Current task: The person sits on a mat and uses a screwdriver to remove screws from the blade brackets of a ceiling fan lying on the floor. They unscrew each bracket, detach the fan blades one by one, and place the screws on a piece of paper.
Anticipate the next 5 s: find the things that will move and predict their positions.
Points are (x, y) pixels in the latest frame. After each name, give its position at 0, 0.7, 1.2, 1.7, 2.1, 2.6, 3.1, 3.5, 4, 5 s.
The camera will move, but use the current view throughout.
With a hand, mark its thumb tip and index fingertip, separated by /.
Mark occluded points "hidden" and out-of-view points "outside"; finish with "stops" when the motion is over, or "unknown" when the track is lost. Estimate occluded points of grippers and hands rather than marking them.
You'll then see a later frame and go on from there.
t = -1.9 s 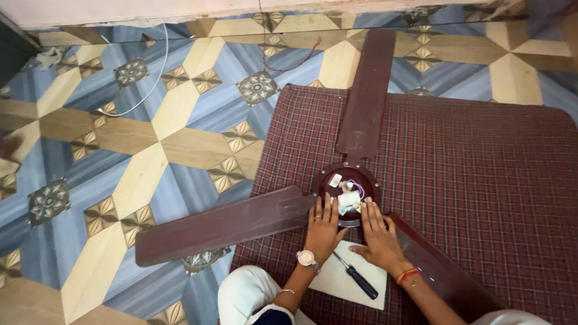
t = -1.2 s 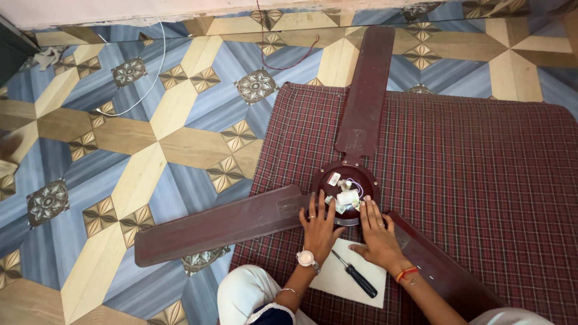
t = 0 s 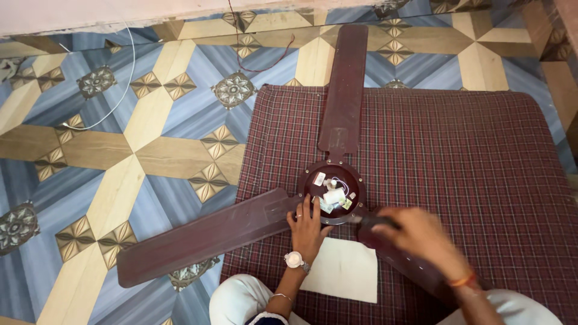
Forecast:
black-handled screwdriver: (372, 221) (360, 204) (336, 212) (335, 213) (329, 218) (324, 219) (329, 219) (336, 211) (334, 210) outside
left hand: (332, 227)/(316, 198) (321, 220)/(315, 201) (318, 219)/(326, 206) (324, 221)/(331, 208) (338, 222)/(334, 209) (335, 220)/(333, 210) (327, 225)/(324, 215) (319, 226)/(316, 216) (316, 226)/(312, 217) (299, 227)/(301, 222)
right hand: (379, 231)/(382, 224) (362, 208)/(362, 196) (344, 221)/(340, 201) (349, 217)/(339, 199) (336, 221)/(325, 201) (323, 207)/(336, 203) (331, 214)/(335, 192) (354, 207)/(349, 196) (344, 222)/(346, 212) outside

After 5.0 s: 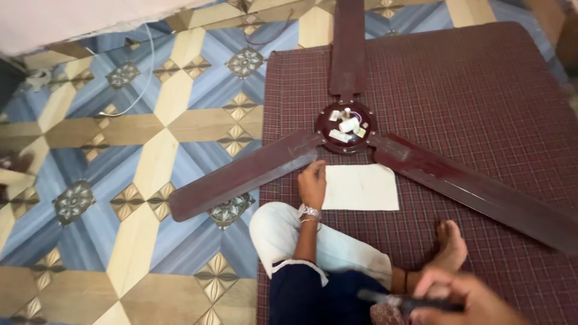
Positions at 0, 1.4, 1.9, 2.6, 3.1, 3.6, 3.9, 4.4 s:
black-handled screwdriver: (406, 302) (371, 135) (368, 138) (361, 133) (367, 134) (362, 131) (361, 134) (359, 136)
left hand: (324, 167)/(324, 163) (348, 145)/(347, 140) (352, 149)/(352, 144) (361, 151)/(362, 139) (363, 152)/(363, 141) (363, 152)/(361, 142) (364, 155)/(365, 145) (365, 156)/(366, 148)
right hand: (420, 309)/(420, 302) (375, 136)/(374, 122) (374, 139)/(373, 127) (367, 138)/(359, 121) (368, 138)/(363, 127) (364, 134)/(364, 122) (374, 135)/(356, 126) (371, 136)/(353, 128)

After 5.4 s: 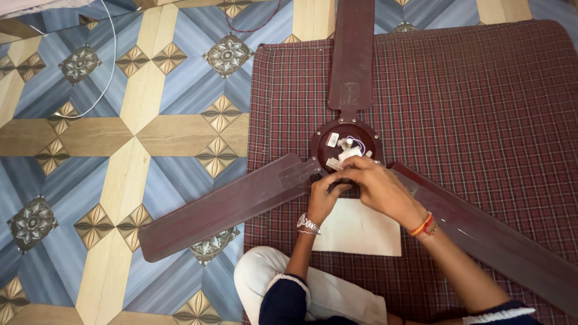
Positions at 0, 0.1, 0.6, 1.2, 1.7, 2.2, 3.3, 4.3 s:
black-handled screwdriver: (344, 181) (343, 183) (347, 180) (344, 180) (342, 187) (348, 209) (370, 222) (367, 220)
left hand: (347, 186)/(346, 175) (344, 184)/(344, 174) (339, 182)/(341, 173) (342, 185)/(339, 177) (338, 186)/(338, 176) (341, 182)/(339, 177) (337, 209)/(333, 206) (314, 181)/(312, 169)
right hand: (358, 183)/(337, 173) (346, 187)/(336, 169) (358, 181)/(342, 169) (346, 184)/(338, 163) (342, 198)/(335, 179) (328, 244)/(325, 208) (368, 228)/(371, 217) (365, 228)/(368, 217)

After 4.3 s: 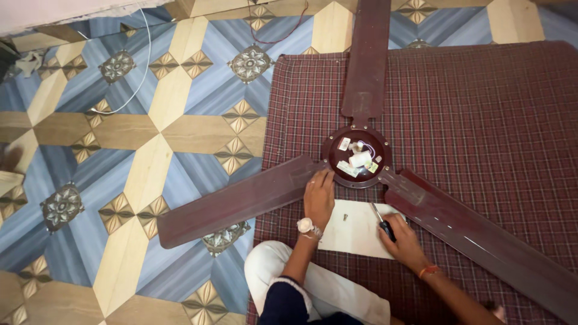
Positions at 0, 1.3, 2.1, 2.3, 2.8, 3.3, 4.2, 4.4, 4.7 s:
black-handled screwdriver: (384, 223) (344, 158) hidden hidden hidden hidden hidden hidden hidden
right hand: (381, 231)/(384, 220) (342, 162)/(346, 150) (335, 176)/(336, 159) (340, 179)/(333, 159) (342, 179)/(322, 177) (329, 170)/(334, 162) (331, 171)/(330, 158) (337, 166)/(336, 160) (331, 168)/(330, 153)

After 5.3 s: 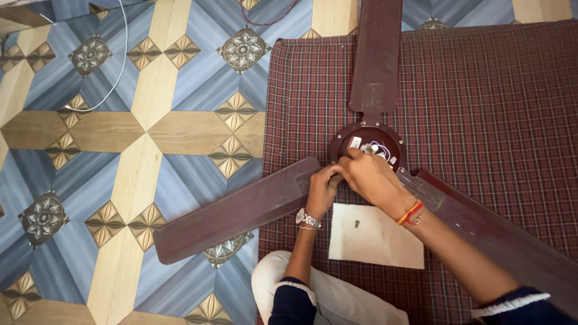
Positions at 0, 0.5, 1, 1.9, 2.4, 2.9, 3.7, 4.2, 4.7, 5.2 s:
left hand: (341, 175)/(344, 170) (342, 185)/(324, 153) (337, 182)/(327, 154) (342, 173)/(340, 168) (343, 169)/(333, 144) (341, 164)/(342, 154) (340, 168)/(339, 153) (341, 167)/(341, 156) (342, 169)/(345, 157) (342, 165)/(339, 151)
right hand: (340, 171)/(344, 165) (344, 170)/(345, 166) (341, 166)/(340, 153) (354, 179)/(330, 160) (356, 171)/(337, 154) (349, 166)/(334, 156) (341, 170)/(340, 151) (348, 173)/(337, 157) (335, 166)/(346, 158) (344, 164)/(339, 153)

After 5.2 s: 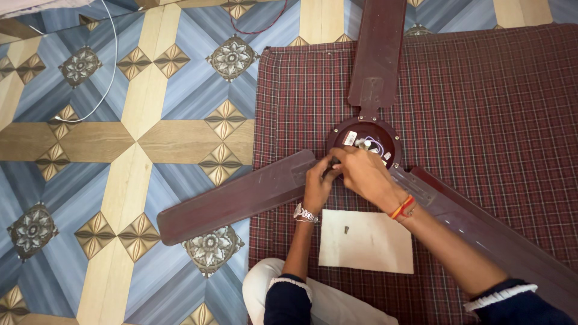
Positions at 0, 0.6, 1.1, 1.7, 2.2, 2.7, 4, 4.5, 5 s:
left hand: (337, 169)/(334, 155) (334, 169)/(333, 159) (333, 169)/(332, 160) (333, 170)/(334, 160) (335, 170)/(331, 155) (334, 170)/(334, 154) (342, 223)/(344, 219) (330, 216)/(333, 211) (340, 240)/(337, 234)
right hand: (338, 167)/(333, 156) (342, 173)/(327, 159) (343, 175)/(326, 161) (333, 174)/(326, 146) (330, 168)/(336, 154) (329, 165)/(336, 158) (401, 216)/(394, 219) stops

